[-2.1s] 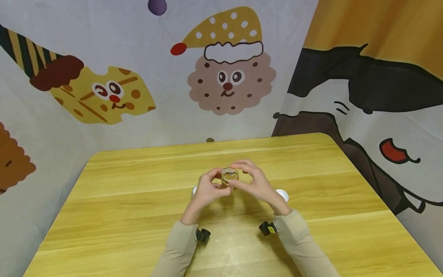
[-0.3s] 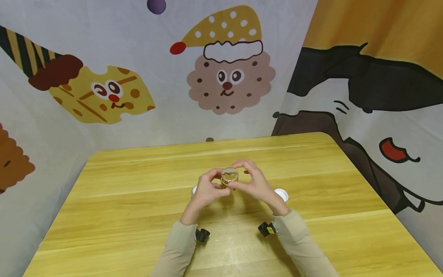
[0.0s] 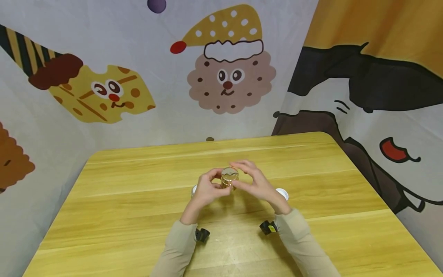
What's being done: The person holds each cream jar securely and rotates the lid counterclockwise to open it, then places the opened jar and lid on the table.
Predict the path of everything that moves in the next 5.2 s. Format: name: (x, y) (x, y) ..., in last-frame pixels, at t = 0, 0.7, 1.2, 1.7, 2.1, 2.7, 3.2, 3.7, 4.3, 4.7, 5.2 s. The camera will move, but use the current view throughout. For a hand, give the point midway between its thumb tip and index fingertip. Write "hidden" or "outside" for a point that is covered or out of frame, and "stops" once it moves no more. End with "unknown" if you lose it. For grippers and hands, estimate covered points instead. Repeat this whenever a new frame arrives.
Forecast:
gold jar lid with white lining: (230, 175) (230, 175) (230, 174) (230, 174) (235, 172) (249, 170) (258, 173) stops
right hand: (232, 174) (232, 175) (231, 177) (231, 176) (236, 173) (250, 172) (259, 175) (260, 177) stops

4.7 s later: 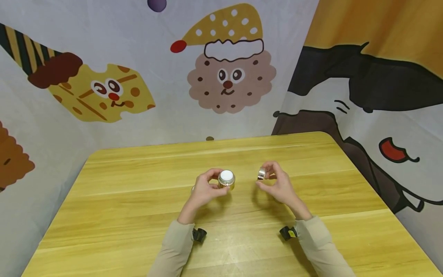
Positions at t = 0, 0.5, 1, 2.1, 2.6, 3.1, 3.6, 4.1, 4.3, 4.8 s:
gold cream jar with white top: (226, 179) (226, 179) (226, 179) (226, 179) (226, 179) (225, 179) (225, 180) (225, 183) (226, 186) (227, 189)
gold jar lid with white lining: (262, 174) (259, 175) (258, 179) (254, 191) stops
left hand: (228, 182) (227, 182) (227, 181) (228, 182) (228, 182) (227, 182) (227, 182) (227, 186) (227, 189) (230, 193)
right hand: (262, 177) (259, 178) (258, 182) (253, 195) stops

